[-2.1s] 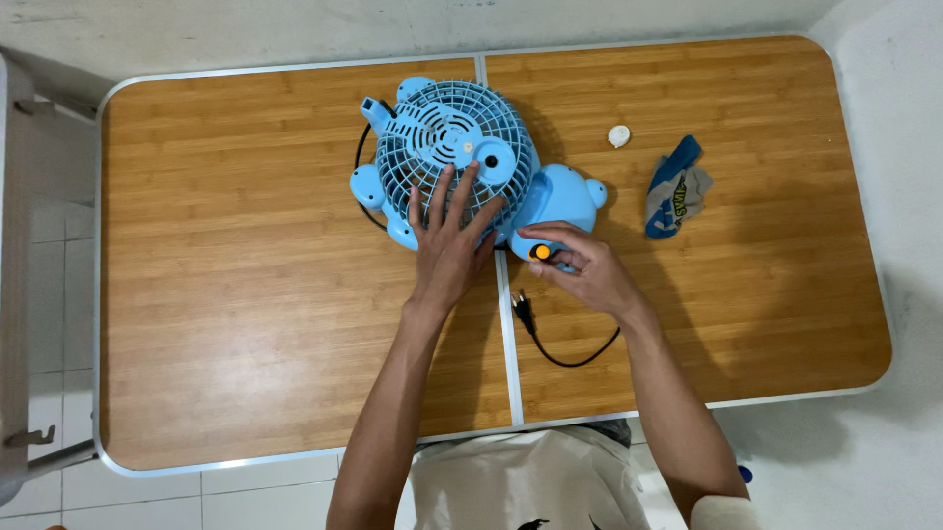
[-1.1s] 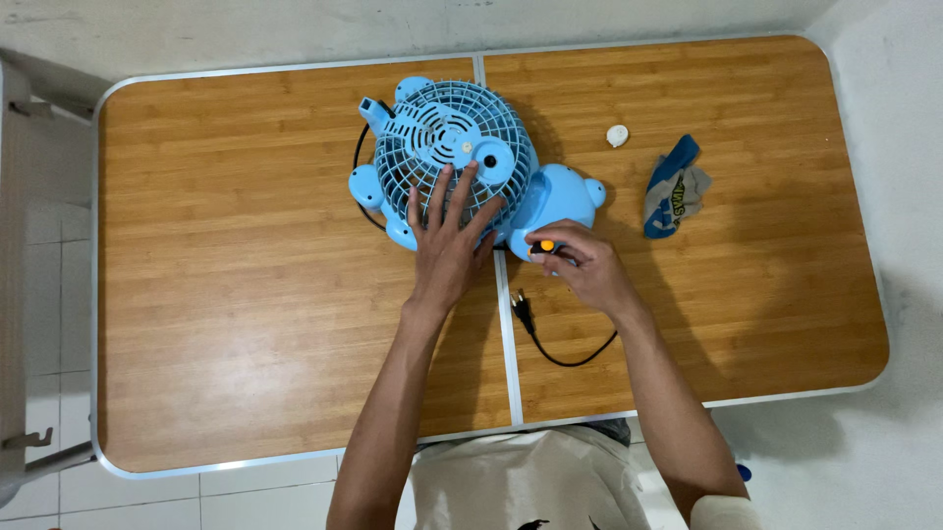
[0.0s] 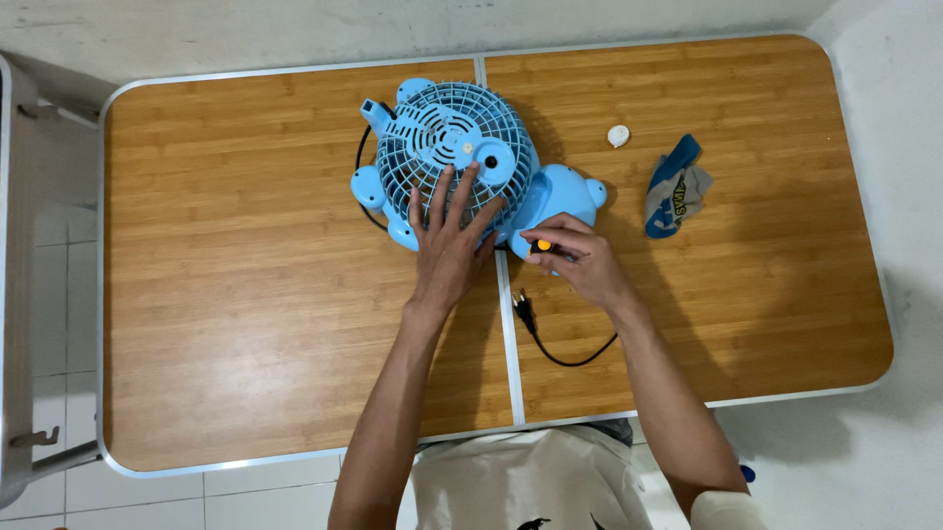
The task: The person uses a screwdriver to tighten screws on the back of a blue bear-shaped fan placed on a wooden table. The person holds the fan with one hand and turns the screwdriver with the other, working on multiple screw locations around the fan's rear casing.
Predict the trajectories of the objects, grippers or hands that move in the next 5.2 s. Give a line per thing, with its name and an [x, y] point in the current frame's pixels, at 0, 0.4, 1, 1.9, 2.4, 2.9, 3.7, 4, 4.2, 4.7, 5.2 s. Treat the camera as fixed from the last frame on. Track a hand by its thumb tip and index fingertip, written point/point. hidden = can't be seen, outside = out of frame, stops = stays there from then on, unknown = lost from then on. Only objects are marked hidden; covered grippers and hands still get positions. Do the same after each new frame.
right hand: [530, 258]/[522, 236] [531, 260]/[529, 242] [531, 258]/[528, 236] [530, 256]/[543, 233] [529, 264]/[540, 234] [526, 268]/[526, 231] [525, 263]/[526, 233] [532, 264]/[527, 241] [523, 269]/[524, 242] [529, 267]/[532, 228] [531, 262]/[532, 234]

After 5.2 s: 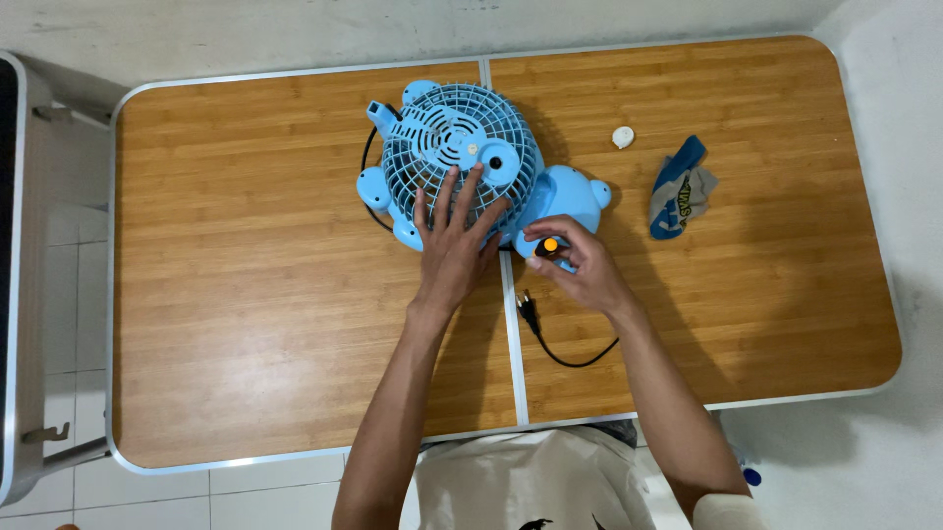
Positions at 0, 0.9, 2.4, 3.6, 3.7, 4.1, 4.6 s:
left hand: [500, 236]/[506, 205] [499, 236]/[505, 204] [500, 236]/[506, 205] [497, 235]/[504, 205] [498, 236]/[503, 205] [498, 236]/[505, 204] [516, 269]/[514, 258]

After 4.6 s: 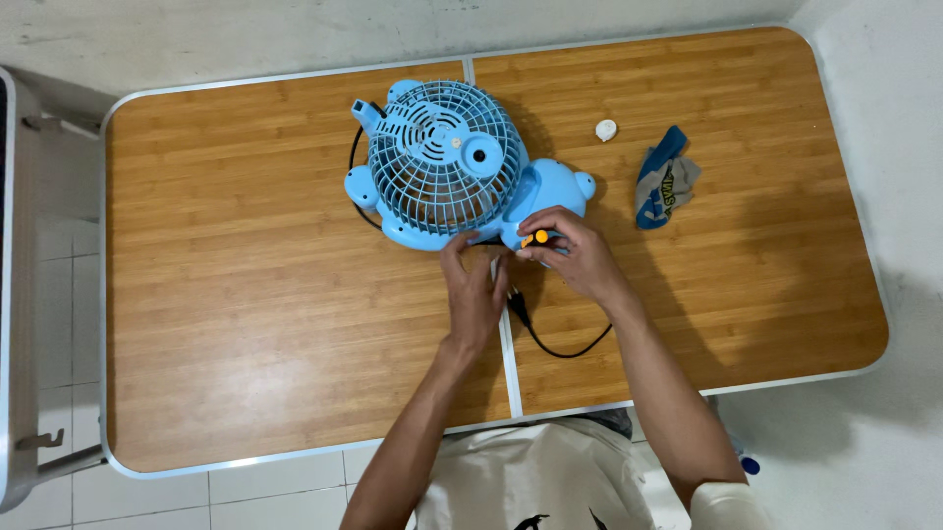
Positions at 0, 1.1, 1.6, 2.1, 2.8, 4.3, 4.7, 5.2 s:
black and orange screwdriver: [536, 237] [595, 237] [589, 237] stops
left hand: [504, 263]/[502, 252] [549, 271]/[524, 243] [540, 256]/[519, 217] stops
right hand: [522, 254]/[525, 235] [588, 246]/[594, 222] [583, 251]/[587, 224] [577, 252]/[574, 221] [570, 244]/[588, 222] stops

